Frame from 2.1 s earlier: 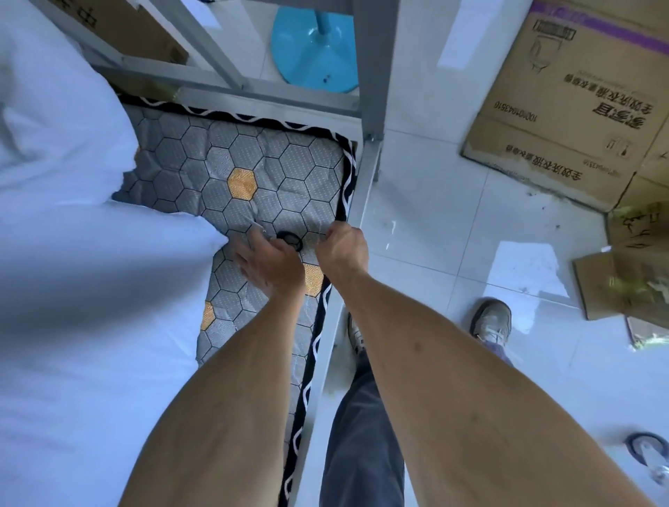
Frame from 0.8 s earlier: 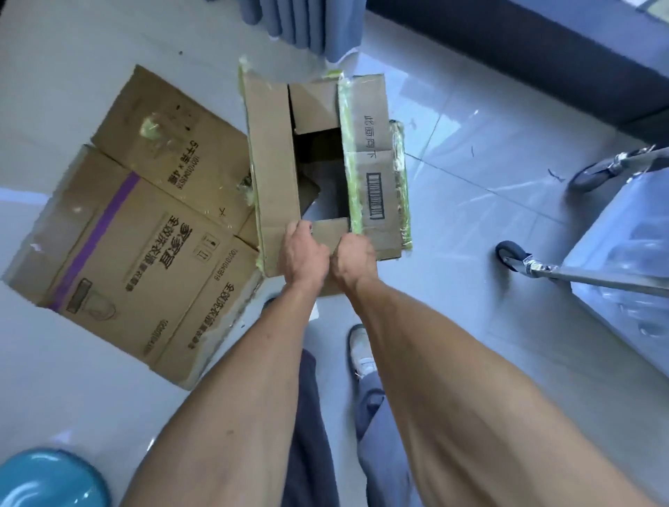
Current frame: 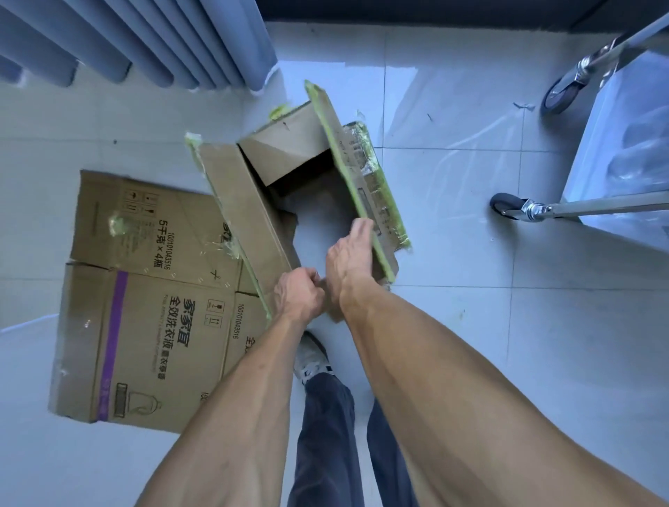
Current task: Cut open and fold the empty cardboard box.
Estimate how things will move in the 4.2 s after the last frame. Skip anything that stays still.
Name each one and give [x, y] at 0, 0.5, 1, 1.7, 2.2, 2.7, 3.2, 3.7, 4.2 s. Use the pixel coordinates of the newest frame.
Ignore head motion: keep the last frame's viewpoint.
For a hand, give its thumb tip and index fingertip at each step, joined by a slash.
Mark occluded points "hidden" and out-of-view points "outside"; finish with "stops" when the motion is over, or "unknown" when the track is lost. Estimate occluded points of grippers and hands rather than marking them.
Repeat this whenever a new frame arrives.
CLEAR cardboard box with yellow tape: [301, 204] [311, 220] [397, 263] [480, 319] [477, 305] [443, 328] [442, 355] [460, 353] [456, 325]
left hand: [315, 289]/[315, 296] [319, 308]/[325, 305] [319, 277]/[320, 271] [394, 401]/[394, 376] [406, 389]/[400, 385] [376, 376]/[372, 376] [419, 294]/[430, 256] [414, 284]/[412, 256] [409, 301]/[409, 264]
right hand: [335, 267]/[351, 256] [369, 315]/[368, 297] [413, 353]/[411, 346] [460, 249]/[444, 256] [460, 203]/[506, 198] [536, 311]/[542, 302] [511, 372]/[543, 381] [477, 336]/[506, 307] [441, 322]/[443, 325]

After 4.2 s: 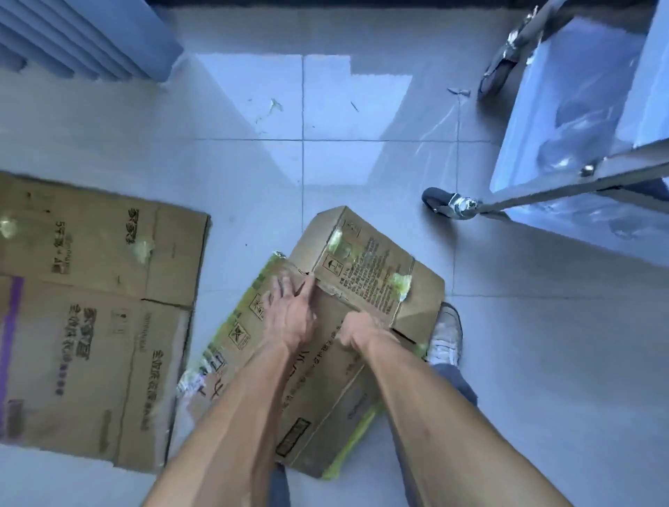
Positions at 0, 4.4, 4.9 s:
CLEAR cardboard box with yellow tape: [324, 340] [3, 357] outside
flattened cardboard box with purple stripe: [84, 319] outside outside
left hand: [306, 311]/[308, 267] [56, 433]/[70, 439] outside
right hand: [343, 334]/[348, 338] [62, 325]/[74, 326] outside

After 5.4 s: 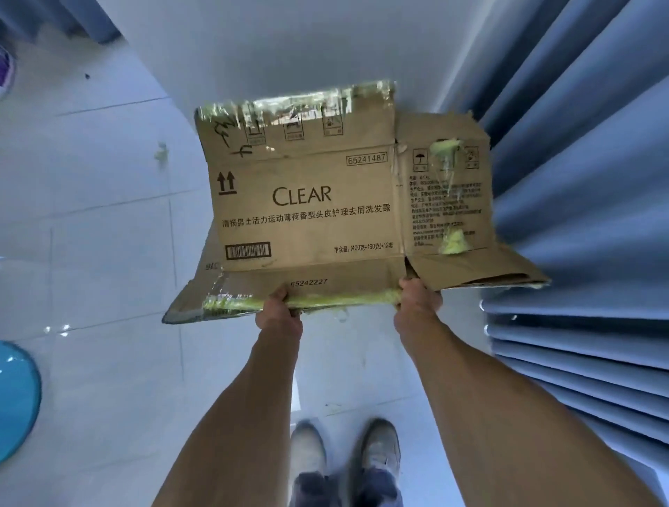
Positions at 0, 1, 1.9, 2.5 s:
CLEAR cardboard box with yellow tape: [345, 204] [346, 232] [348, 267] [348, 271]
flattened cardboard box with purple stripe: [350, 256] [340, 212] [341, 243] [346, 242]
left hand: [288, 290]/[281, 290] [330, 189]/[327, 161] [360, 217]/[341, 191] [349, 263]/[331, 233]
right hand: [401, 281]/[407, 280] [371, 195]/[377, 167] [358, 227]/[371, 187] [371, 271]/[375, 230]

